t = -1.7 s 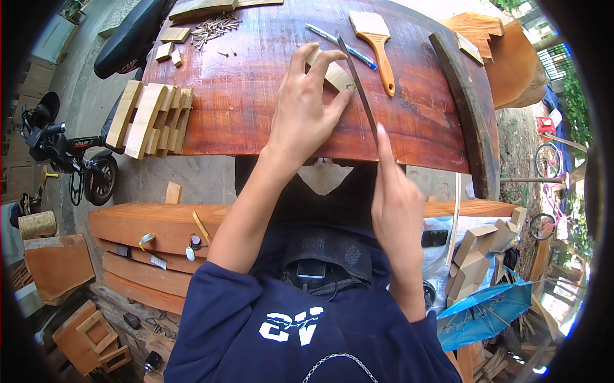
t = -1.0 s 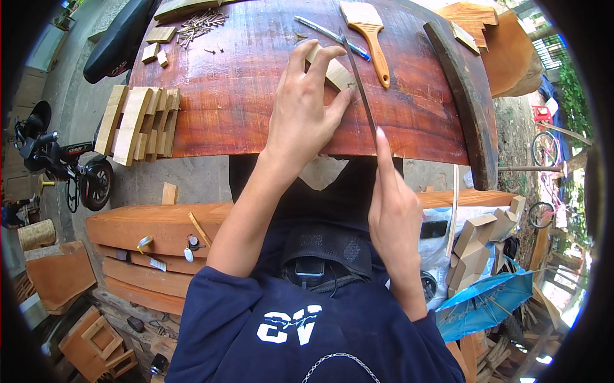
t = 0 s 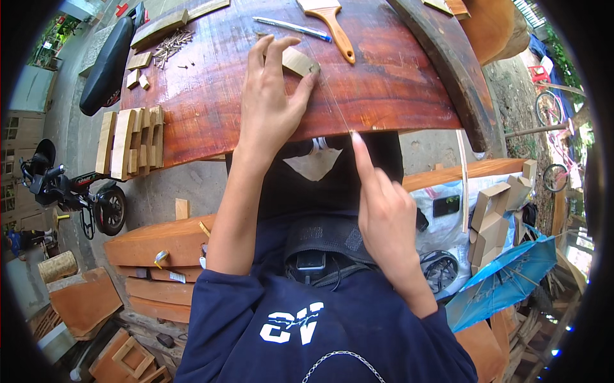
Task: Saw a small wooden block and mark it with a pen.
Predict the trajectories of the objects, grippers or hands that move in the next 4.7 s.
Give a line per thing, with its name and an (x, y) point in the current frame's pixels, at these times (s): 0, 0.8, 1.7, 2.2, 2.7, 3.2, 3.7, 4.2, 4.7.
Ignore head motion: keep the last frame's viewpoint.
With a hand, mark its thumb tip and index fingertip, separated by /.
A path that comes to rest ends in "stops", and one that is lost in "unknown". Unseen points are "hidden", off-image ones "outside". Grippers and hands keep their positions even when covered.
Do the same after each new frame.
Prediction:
metal hacksaw blade: (333, 100) (335, 98) (318, 70) (314, 72) (325, 79) (319, 73) (326, 95) (333, 114) (317, 75)
left hand: (314, 74)/(296, 42) (315, 75)/(297, 44) (312, 77)/(296, 48) (305, 72)/(286, 46) (316, 83)/(300, 55) (314, 81)/(300, 55) (306, 78)/(293, 53) (299, 78)/(279, 51) (308, 78)/(290, 50)
right hand: (369, 190)/(356, 135) (368, 188)/(359, 135) (359, 163)/(350, 110) (360, 158)/(348, 105) (367, 160)/(361, 116) (351, 148)/(350, 98) (357, 171)/(354, 124) (368, 182)/(374, 138) (359, 152)/(354, 107)

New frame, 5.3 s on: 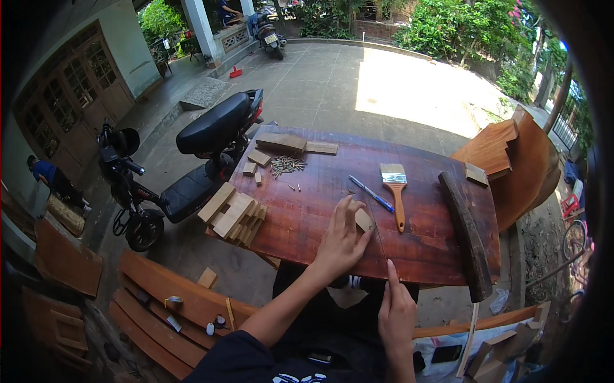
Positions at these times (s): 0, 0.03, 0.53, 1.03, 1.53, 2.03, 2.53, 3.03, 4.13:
metal hacksaw blade: (381, 239) (380, 238) (383, 244) (386, 253) (382, 239) (385, 251) (383, 235) (382, 238) (384, 252)
right hand: (391, 291)/(396, 261) (391, 289)/(396, 258) (393, 298)/(400, 269) (397, 306)/(402, 278) (391, 287)/(397, 258) (393, 305)/(398, 279) (389, 280)/(395, 250) (392, 294)/(398, 263) (393, 304)/(398, 276)

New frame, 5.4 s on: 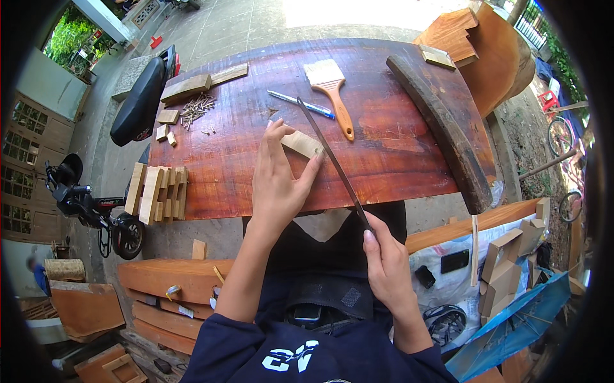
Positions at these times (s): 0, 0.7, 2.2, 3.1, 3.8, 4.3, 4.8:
metal hacksaw blade: (337, 165) (347, 171) (343, 162) (343, 164) (335, 153) (337, 152) (326, 145)
left hand: (320, 156)/(290, 130) (321, 156)/(294, 131) (325, 157)/(300, 131) stops
right hand: (371, 233)/(368, 212) (377, 238)/(372, 213) (368, 226)/(366, 197) (366, 229)/(367, 199) (357, 224)/(359, 191) (353, 219)/(356, 186) (346, 211)/(349, 178)

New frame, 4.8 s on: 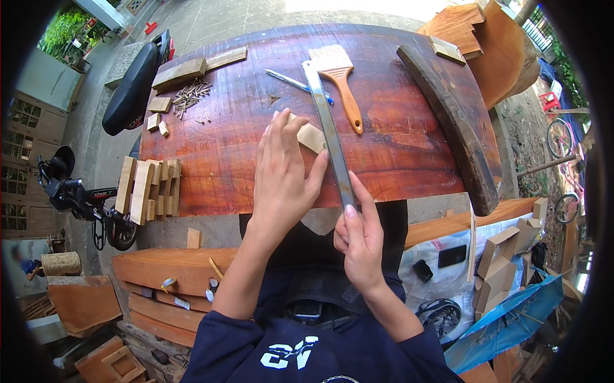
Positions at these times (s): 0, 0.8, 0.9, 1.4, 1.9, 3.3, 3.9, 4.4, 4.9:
metal hacksaw blade: (331, 137) (335, 140) (336, 143) (343, 141) (344, 142) (340, 145) (354, 142) (346, 140) (346, 140)
left hand: (326, 151)/(303, 117) (321, 148)/(302, 117) (324, 150)/(301, 120) (332, 153)/(308, 121) (333, 154)/(305, 120) (328, 152)/(320, 127) (339, 154)/(320, 125) (333, 150)/(315, 121) (335, 152)/(317, 123)
right hand: (350, 208)/(354, 173) (354, 214)/(357, 180) (356, 216)/(358, 182) (360, 210)/(363, 178) (355, 211)/(361, 178) (355, 220)/(360, 183) (363, 214)/(368, 181) (359, 208)/(363, 174) (359, 211)/(364, 177)

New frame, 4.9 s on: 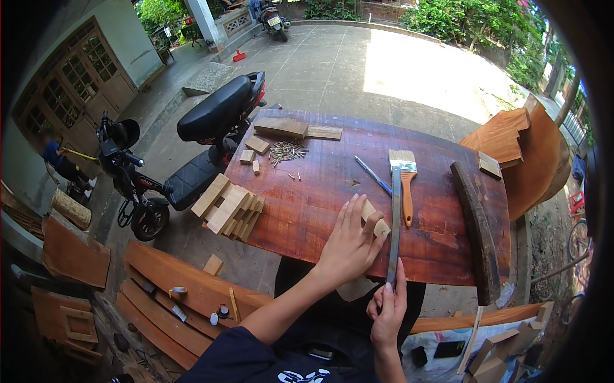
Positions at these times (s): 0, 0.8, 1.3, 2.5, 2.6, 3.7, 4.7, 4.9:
metal hacksaw blade: (396, 228) (398, 228) (395, 230) (389, 234) (389, 235) (388, 251) (389, 237) (388, 237)
right hand: (390, 284)/(401, 259) (389, 286)/(401, 261) (390, 290)/(401, 264) (383, 295)/(395, 268) (383, 296)/(396, 269) (386, 308)/(400, 272) (389, 295)/(399, 263) (389, 296)/(400, 264)

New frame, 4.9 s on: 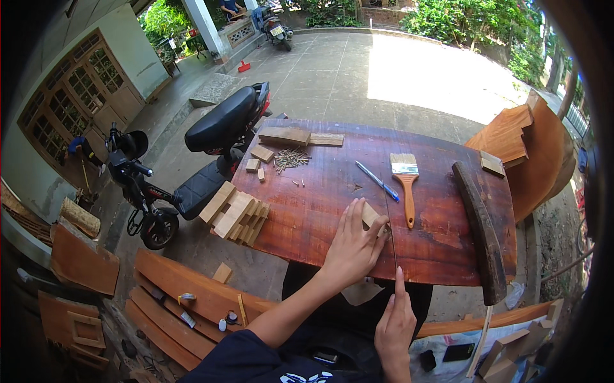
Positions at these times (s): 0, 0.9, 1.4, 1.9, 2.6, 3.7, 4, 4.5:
metal hacksaw blade: (392, 240) (394, 240) (395, 239) (394, 234) (396, 239) (392, 231) (396, 233) (394, 226)
right hand: (395, 298)/(405, 266) (396, 298)/(405, 268) (400, 296)/(408, 266) (399, 294)/(408, 263) (406, 303)/(411, 272) (402, 293)/(407, 263) stops

